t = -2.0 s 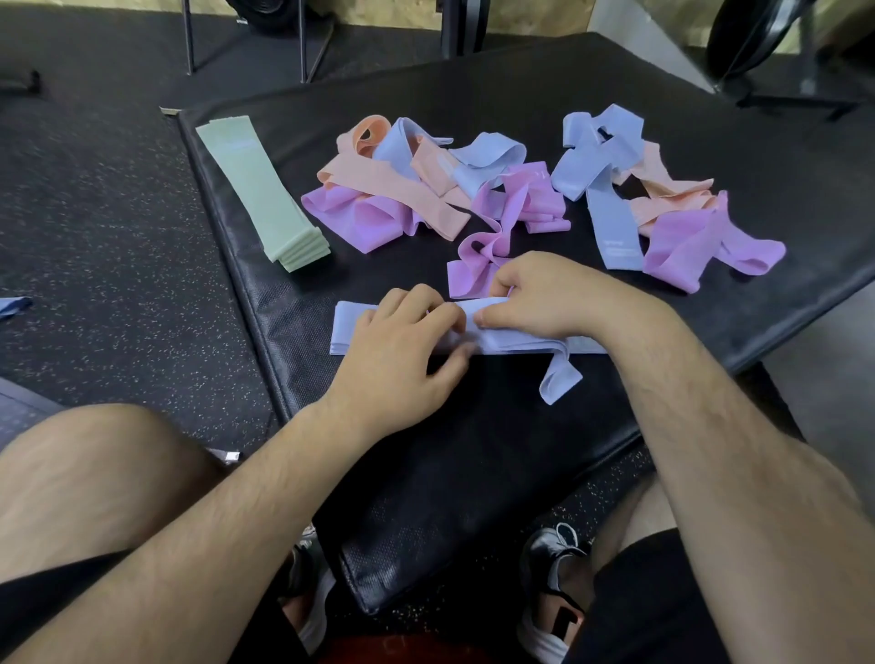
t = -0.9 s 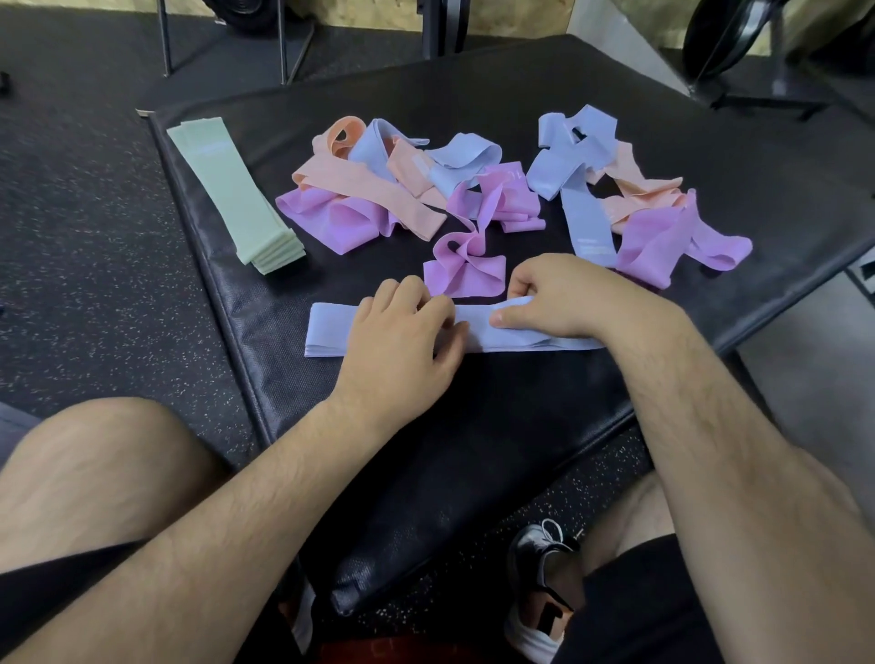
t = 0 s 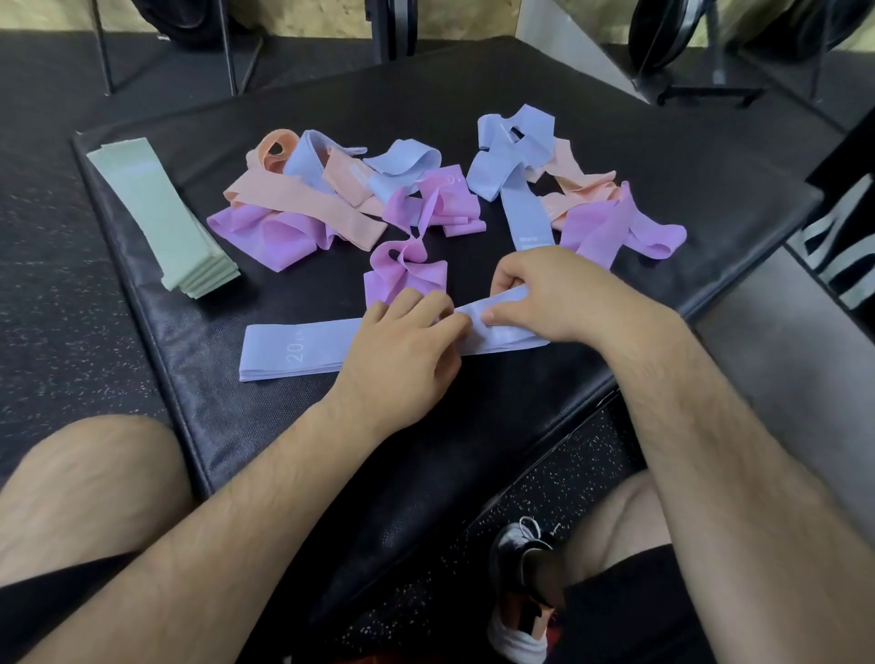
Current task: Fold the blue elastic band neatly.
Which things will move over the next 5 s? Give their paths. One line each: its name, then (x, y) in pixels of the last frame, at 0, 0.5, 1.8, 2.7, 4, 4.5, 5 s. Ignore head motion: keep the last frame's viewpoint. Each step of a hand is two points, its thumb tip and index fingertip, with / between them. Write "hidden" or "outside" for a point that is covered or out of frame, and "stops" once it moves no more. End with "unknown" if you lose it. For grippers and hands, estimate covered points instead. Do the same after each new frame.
blue elastic band: (524, 209) (524, 209) (529, 205) (526, 183) (428, 298) (397, 342) (395, 351)
left hand: (441, 340)/(446, 334) (453, 352)/(483, 339) (539, 271)/(535, 254) (527, 201)/(532, 205) (279, 249)/(284, 238) (265, 307)/(260, 299) (262, 321)/(262, 311)
right hand: (482, 312)/(499, 303) (516, 308)/(510, 287) (565, 270)/(551, 254) (549, 206)/(547, 217) (329, 248)/(352, 269) (300, 311)/(333, 322) (299, 328)/(336, 329)

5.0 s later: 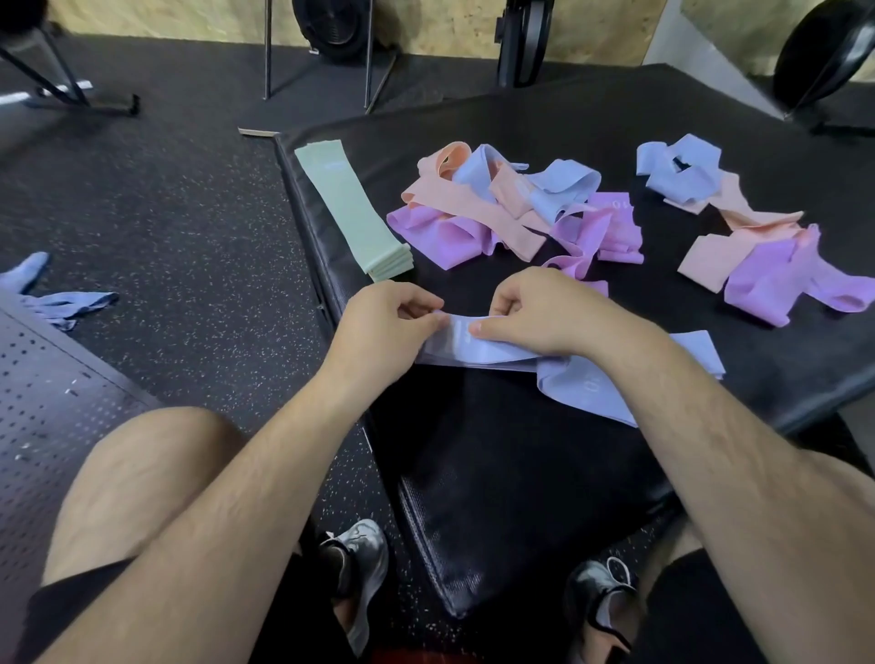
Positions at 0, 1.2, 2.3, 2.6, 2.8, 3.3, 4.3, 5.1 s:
blue elastic band: (544, 361) (540, 359) (550, 351) (553, 350) (557, 351) (563, 345) (561, 348) (554, 351)
left hand: (441, 312)/(442, 304) (460, 345)/(460, 343) (460, 341)/(464, 340) (506, 353)/(493, 346) (529, 356)/(523, 353) (549, 367)/(527, 347) (603, 347)/(594, 341) (644, 358)/(641, 358)
right hand: (472, 325)/(503, 331) (480, 330)/(509, 331) (530, 333)/(575, 337) (527, 334)/(580, 335) (528, 334)/(577, 338) (557, 335)/(595, 337) (604, 335)/(642, 341) (690, 351)/(693, 338)

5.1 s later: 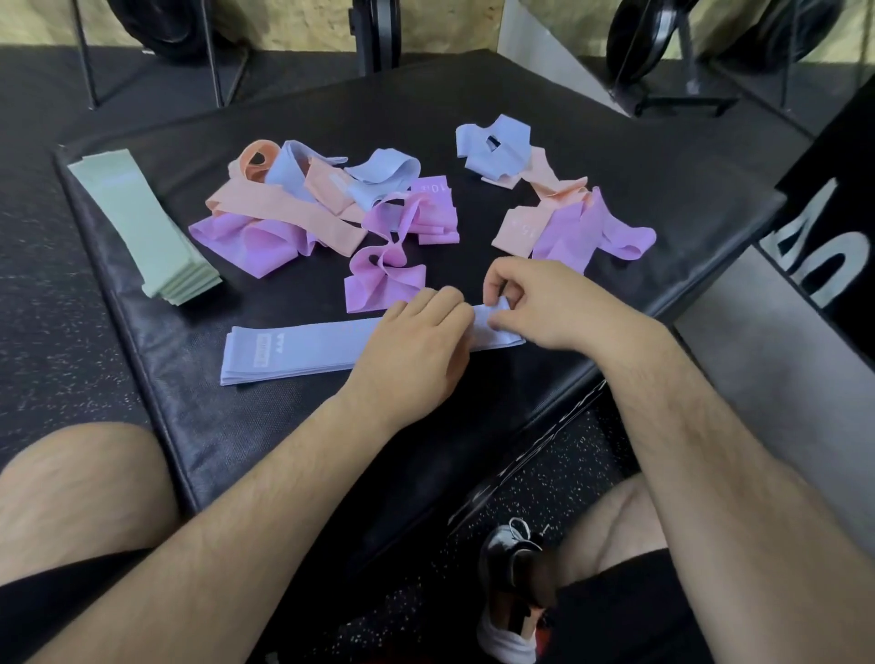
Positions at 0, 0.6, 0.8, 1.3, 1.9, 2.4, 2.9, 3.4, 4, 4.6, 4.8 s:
blue elastic band: (381, 175) (381, 175) (381, 175) (381, 175) (387, 173) (374, 165) (365, 135) (372, 147) (315, 352) (402, 382) (413, 374)
left hand: (454, 333)/(452, 333) (476, 328)/(471, 326) (471, 310)/(469, 297) (404, 233)/(398, 231) (353, 226)/(361, 211) (336, 135)/(357, 137) (322, 13)/(339, 22) outside (189, 66)/(151, 84) (264, 269)/(274, 287) (248, 297)/(263, 281)
right hand: (495, 317)/(493, 306) (499, 316)/(500, 316) (502, 287)/(496, 293) (431, 219)/(417, 226) (409, 196)/(392, 198) (410, 166)/(392, 155) (400, 94)/(431, 50) outside (298, 21)/(273, 44) (306, 293)/(337, 313) (296, 303)/(316, 323)

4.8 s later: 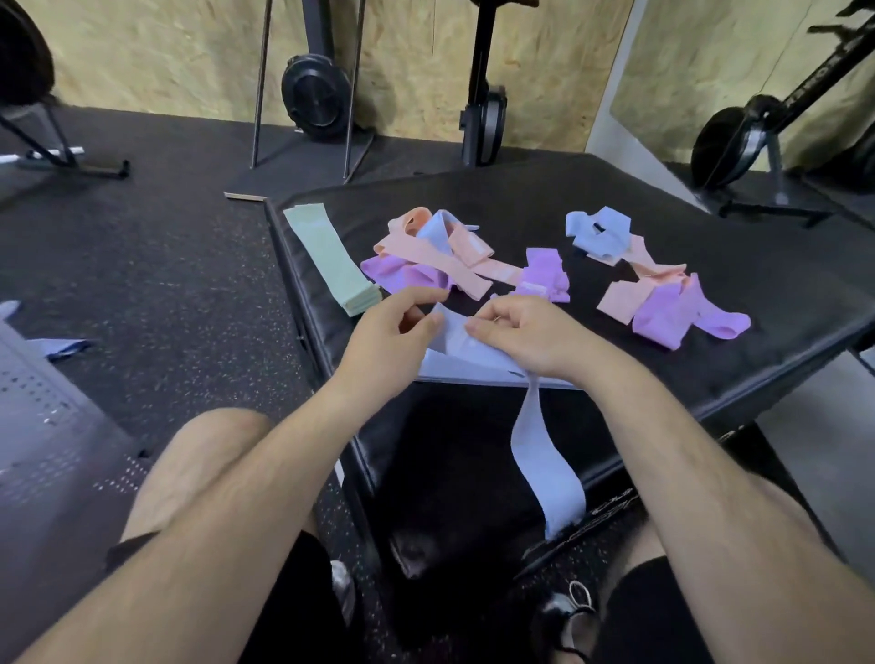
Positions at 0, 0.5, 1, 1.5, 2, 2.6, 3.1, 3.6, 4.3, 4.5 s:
blue elastic band: (530, 397) (513, 378) (504, 386) (503, 384) (505, 383) (511, 383) (505, 358) (500, 359) (509, 364) (511, 359)
left hand: (436, 311)/(451, 302) (418, 323)/(423, 314) (402, 335)/(406, 328) (401, 339)/(406, 336) (393, 337)/(411, 337) (433, 356)/(431, 356) (454, 368)/(435, 356) (459, 376)/(441, 352) (480, 365)/(475, 362) (495, 366)/(478, 362)
right hand: (466, 322)/(474, 339) (438, 334)/(451, 338) (428, 346)/(446, 344) (431, 346)/(445, 347) (446, 350)/(455, 346) (445, 355)/(462, 351) (474, 347)/(510, 353) (486, 351)/(514, 353) (481, 352)/(516, 355) (499, 358)/(530, 362)

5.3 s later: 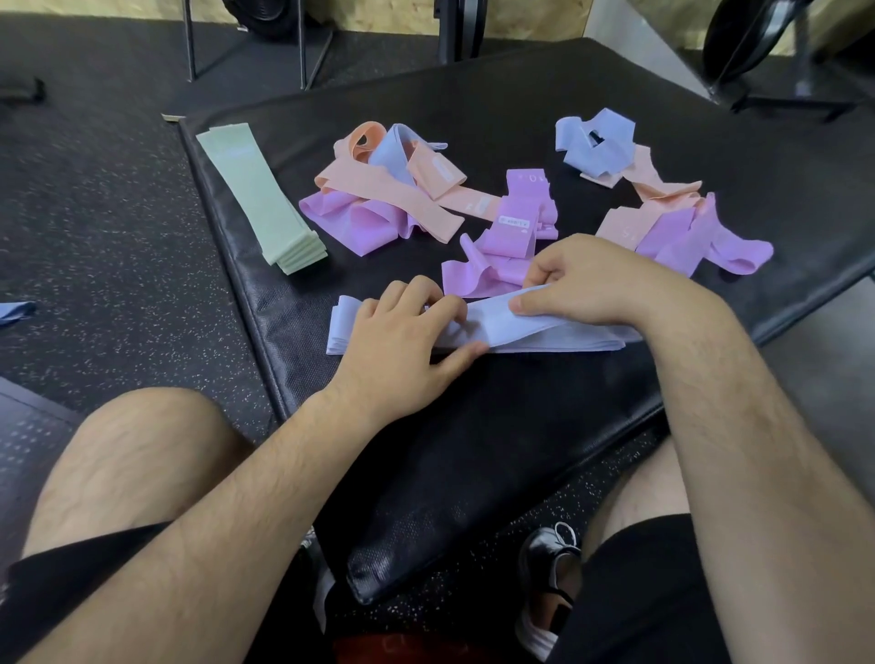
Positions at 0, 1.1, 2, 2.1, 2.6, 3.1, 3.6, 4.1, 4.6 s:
blue elastic band: (495, 320) (471, 328) (463, 330) (462, 330) (459, 330) (456, 331) (466, 332) stops
left hand: (483, 341)/(457, 319) (531, 332)/(514, 326) (563, 339)/(555, 332) (572, 337)/(559, 334) (575, 344)/(568, 330) (568, 335)/(553, 336) (567, 279)/(558, 265) (474, 204)/(476, 187) (382, 140)/(378, 130)
right hand: (513, 304)/(529, 307) (524, 314)/(546, 315) (573, 312)/(586, 312) (578, 316)/(591, 314) (610, 316)/(616, 297) (603, 334)/(596, 324) (596, 266)/(576, 257) (503, 196)/(483, 174) (422, 145)/(404, 141)

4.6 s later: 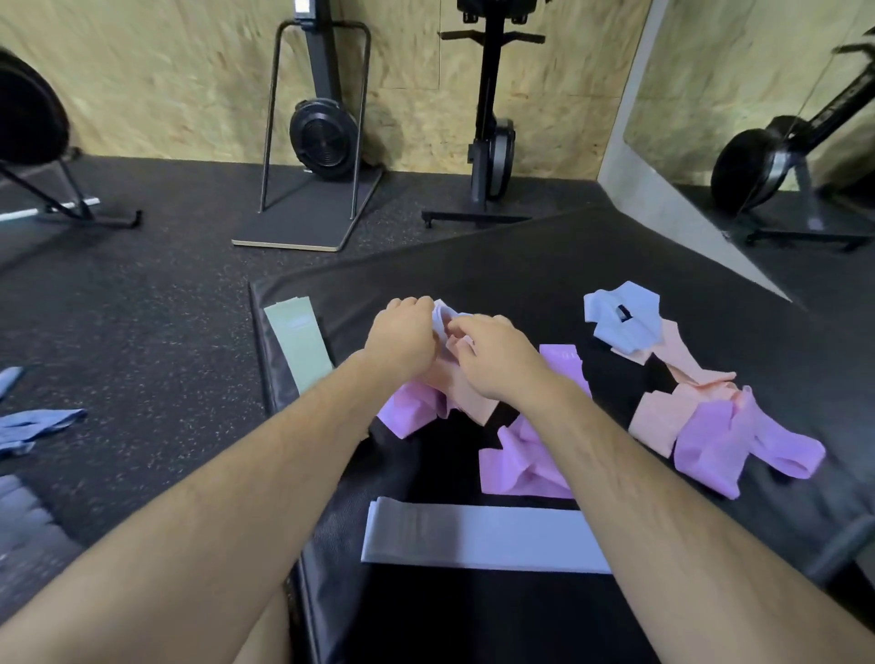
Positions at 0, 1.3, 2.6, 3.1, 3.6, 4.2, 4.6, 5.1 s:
blue elastic band: (442, 320) (517, 270) (513, 644) (512, 605) (524, 591) (513, 601) (531, 533) (528, 538)
left hand: (427, 328)/(423, 316) (524, 178)/(534, 171) (496, 660)/(531, 652) (467, 631)/(457, 605) (420, 565)/(417, 548) (412, 551)/(408, 539) (395, 499)/(390, 492) (392, 499)/(392, 491)
right hand: (463, 339)/(446, 331) (560, 198)/(544, 161) outside/(527, 619) (518, 629)/(504, 603) (494, 570)/(494, 576) (435, 558)/(442, 570) (429, 512)/(450, 514) (427, 516)/(453, 514)

